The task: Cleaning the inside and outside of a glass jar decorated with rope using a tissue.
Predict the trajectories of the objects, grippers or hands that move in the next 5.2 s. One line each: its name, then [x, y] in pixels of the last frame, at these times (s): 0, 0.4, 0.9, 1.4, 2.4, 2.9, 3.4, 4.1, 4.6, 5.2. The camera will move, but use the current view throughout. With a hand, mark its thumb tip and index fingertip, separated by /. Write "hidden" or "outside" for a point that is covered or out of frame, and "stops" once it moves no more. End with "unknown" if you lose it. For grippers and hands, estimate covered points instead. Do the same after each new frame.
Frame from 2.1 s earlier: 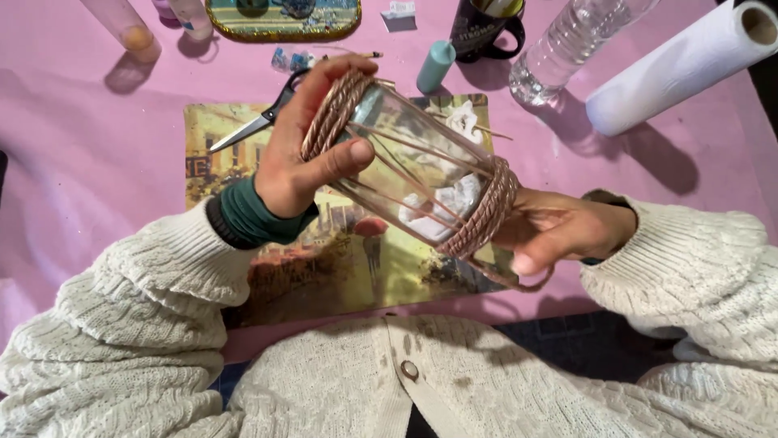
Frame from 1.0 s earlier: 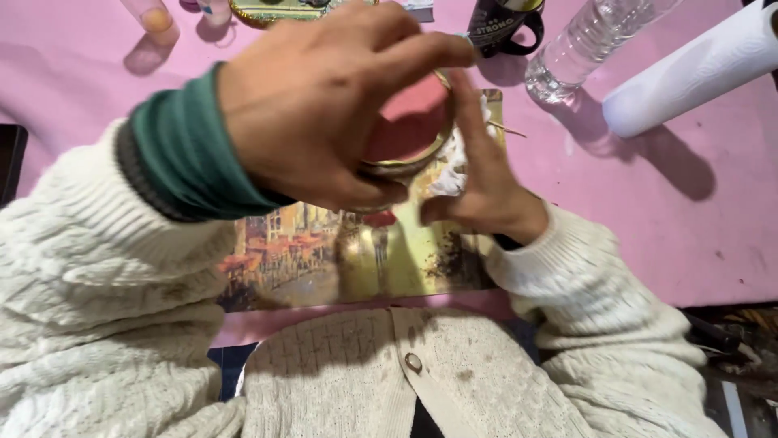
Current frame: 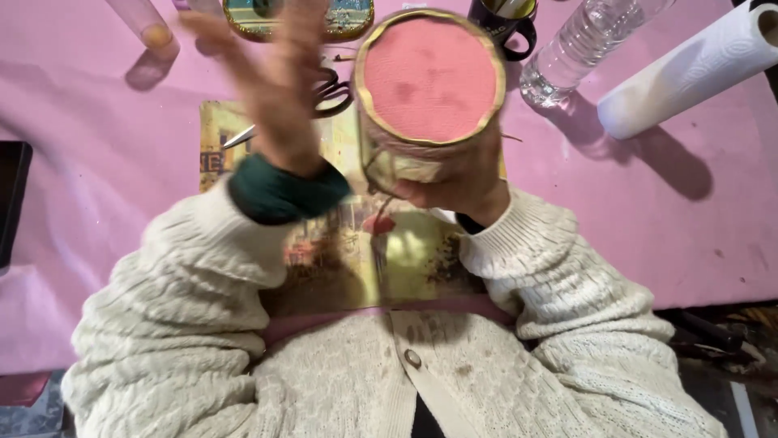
rope-decorated glass jar: [428, 112] [400, 118] [397, 113] [399, 146] [344, 134] [352, 142] [398, 179] [407, 200] [398, 200] [412, 158]
white tissue: hidden hidden hidden hidden [445, 203] [462, 184] [493, 225] hidden hidden [430, 172]
left hand: [210, 63]/outside [228, 59]/outside [230, 48]/[369, 0] [243, 61]/outside [371, 159]/[315, 69] [377, 168]/[322, 75] [381, 210]/[388, 102] [373, 226]/[421, 137] [348, 241]/[397, 161] [350, 167]/[371, 76]
right hand: [383, 184]/[419, 94] [364, 194]/[411, 86] [363, 186]/[401, 92] [421, 188]/[383, 99] [446, 224]/[452, 166] [467, 169]/[472, 165] [514, 243]/[523, 234] [448, 210]/[405, 206] [389, 235]/[356, 224] [418, 221]/[390, 188]

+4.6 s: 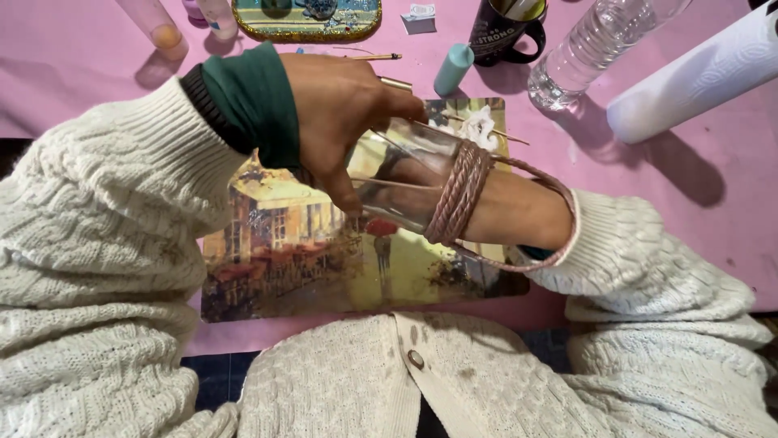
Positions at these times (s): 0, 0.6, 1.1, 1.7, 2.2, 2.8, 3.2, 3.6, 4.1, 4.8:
rope-decorated glass jar: [411, 176] [428, 126] [443, 145] [447, 167] [443, 171] stops
white tissue: hidden [447, 135] [451, 159] [445, 178] [444, 180] [449, 185] [448, 188] [453, 197] [450, 198] [450, 190]
left hand: [355, 221]/[410, 137] [360, 128]/[386, 37] [424, 173]/[419, 66] [430, 176]/[428, 74] [422, 180]/[431, 87] [422, 196]/[438, 98] [418, 193]/[436, 96] [416, 195]/[435, 96] [416, 201]/[436, 98] [416, 195]/[435, 96]
right hand: [399, 214]/[364, 200] [432, 198]/[403, 162] [417, 190]/[410, 143] [468, 187]/[438, 171] [443, 170]/[398, 141] [428, 181]/[388, 129] [434, 201]/[425, 185] [419, 206]/[419, 175] [404, 212]/[410, 174] [428, 175]/[402, 148]

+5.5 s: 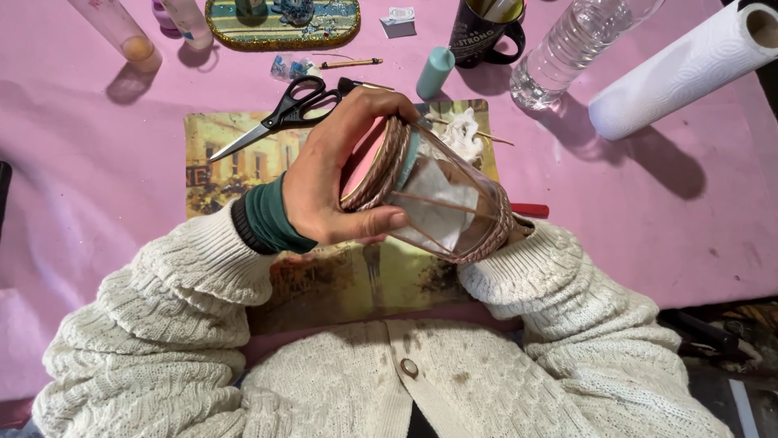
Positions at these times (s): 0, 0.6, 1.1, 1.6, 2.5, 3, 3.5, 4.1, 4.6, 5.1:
rope-decorated glass jar: [425, 190] [419, 179] [424, 193] [423, 192] [419, 187] [417, 185] [413, 181] [410, 179] [421, 157] [426, 166]
white tissue: [435, 202] [436, 199] [425, 225] [420, 223] [418, 219] [422, 209] [424, 211] [398, 214] [417, 181] [426, 185]
left hand: [401, 213]/[412, 114] [392, 199]/[406, 102] [399, 226]/[417, 121] [395, 212]/[411, 117] [395, 210]/[410, 112] [394, 201]/[406, 110] [389, 200]/[402, 104] [375, 194]/[387, 95] [401, 157]/[391, 82] [403, 151]/[396, 95]
right hand: [418, 223]/[398, 202] [407, 230]/[418, 154] [403, 229]/[414, 216] [387, 229]/[384, 176] [427, 207]/[410, 198] [412, 191]/[386, 156] [432, 186]/[411, 182] [374, 217]/[372, 179] [405, 204]/[397, 151] [407, 208]/[391, 151]

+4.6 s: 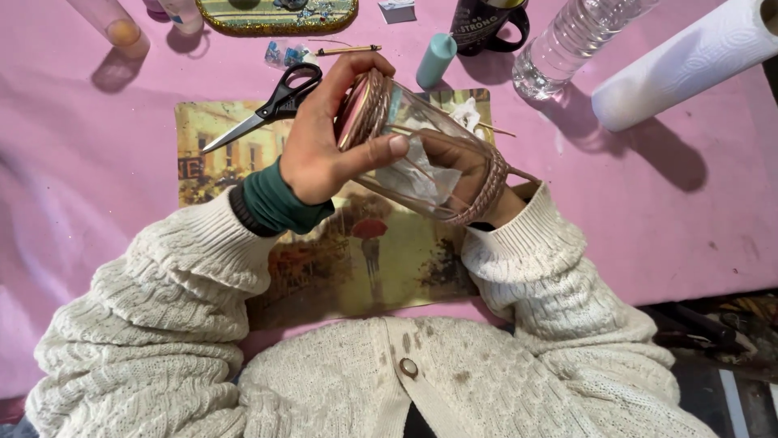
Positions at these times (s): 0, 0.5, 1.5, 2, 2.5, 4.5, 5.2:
rope-decorated glass jar: [421, 148] [425, 158] [427, 179] [438, 188] stops
white tissue: [416, 174] [425, 177] [412, 211] [414, 195] [411, 204] [415, 197] [413, 191]
left hand: [400, 148]/[389, 72] [402, 143]/[394, 85] [408, 170]/[410, 97] [400, 217]/[428, 106] [436, 147]/[427, 112] [447, 146]/[435, 109] [442, 138]/[432, 106]
right hand: [404, 197]/[395, 143] [406, 201]/[390, 144] [407, 190]/[383, 182] [408, 226]/[404, 220] [423, 174]/[378, 193] [433, 161]/[384, 150] [423, 165]/[397, 132]

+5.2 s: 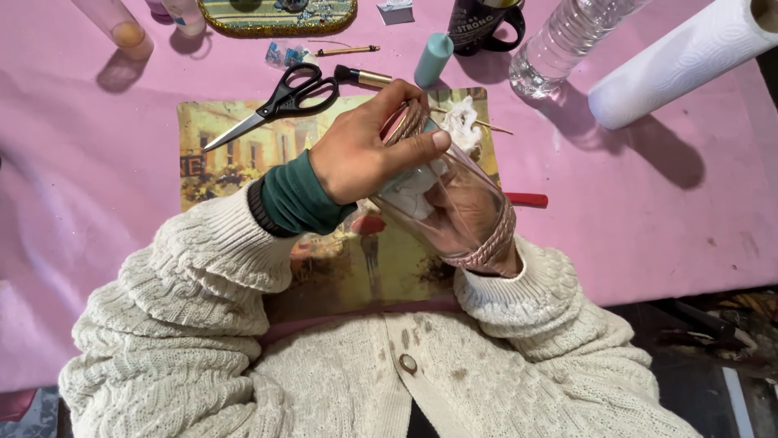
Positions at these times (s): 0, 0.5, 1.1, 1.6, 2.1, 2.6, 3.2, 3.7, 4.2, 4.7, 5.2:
left hand: [438, 140]/[429, 108] [437, 142]/[425, 111] [437, 141]/[426, 113] [442, 147]/[425, 116] [442, 147]/[426, 115] [438, 143]/[426, 113] [437, 148]/[424, 114] [436, 151]/[423, 116] [430, 148]/[420, 115] [434, 155]/[422, 113] [437, 156]/[427, 119]
right hand: [419, 166]/[393, 134] [433, 164]/[394, 156] [423, 182]/[394, 164] [434, 173]/[400, 163] [415, 190]/[387, 158] [418, 186]/[377, 174] [428, 166]/[385, 153] [419, 190]/[391, 171] [397, 199]/[398, 172] [420, 179]/[385, 173] [403, 201]/[400, 154]

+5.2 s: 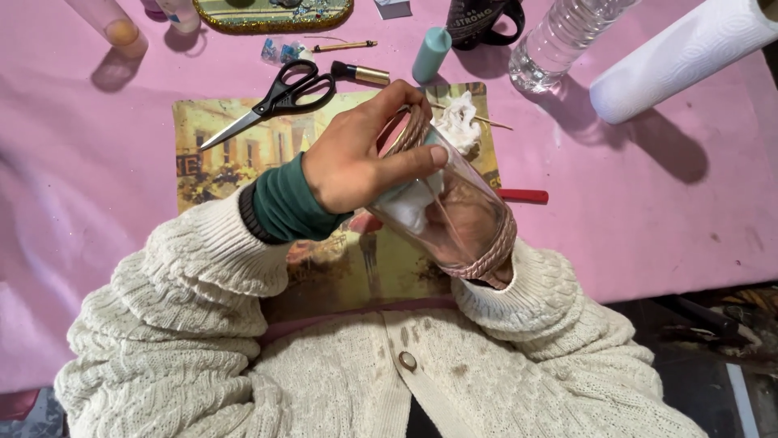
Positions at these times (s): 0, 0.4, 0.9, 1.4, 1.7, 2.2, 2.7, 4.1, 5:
white tissue: [410, 201] [408, 192] [413, 210] [420, 207] [420, 212] [423, 209] [423, 206] stops
right hand: [401, 199]/[398, 151] [404, 186]/[380, 140] [423, 179]/[383, 160] [424, 162]/[386, 148] [432, 170]/[390, 143] [416, 187]/[403, 139] [428, 174]/[398, 136] [418, 179]/[385, 141] [403, 193]/[381, 162]

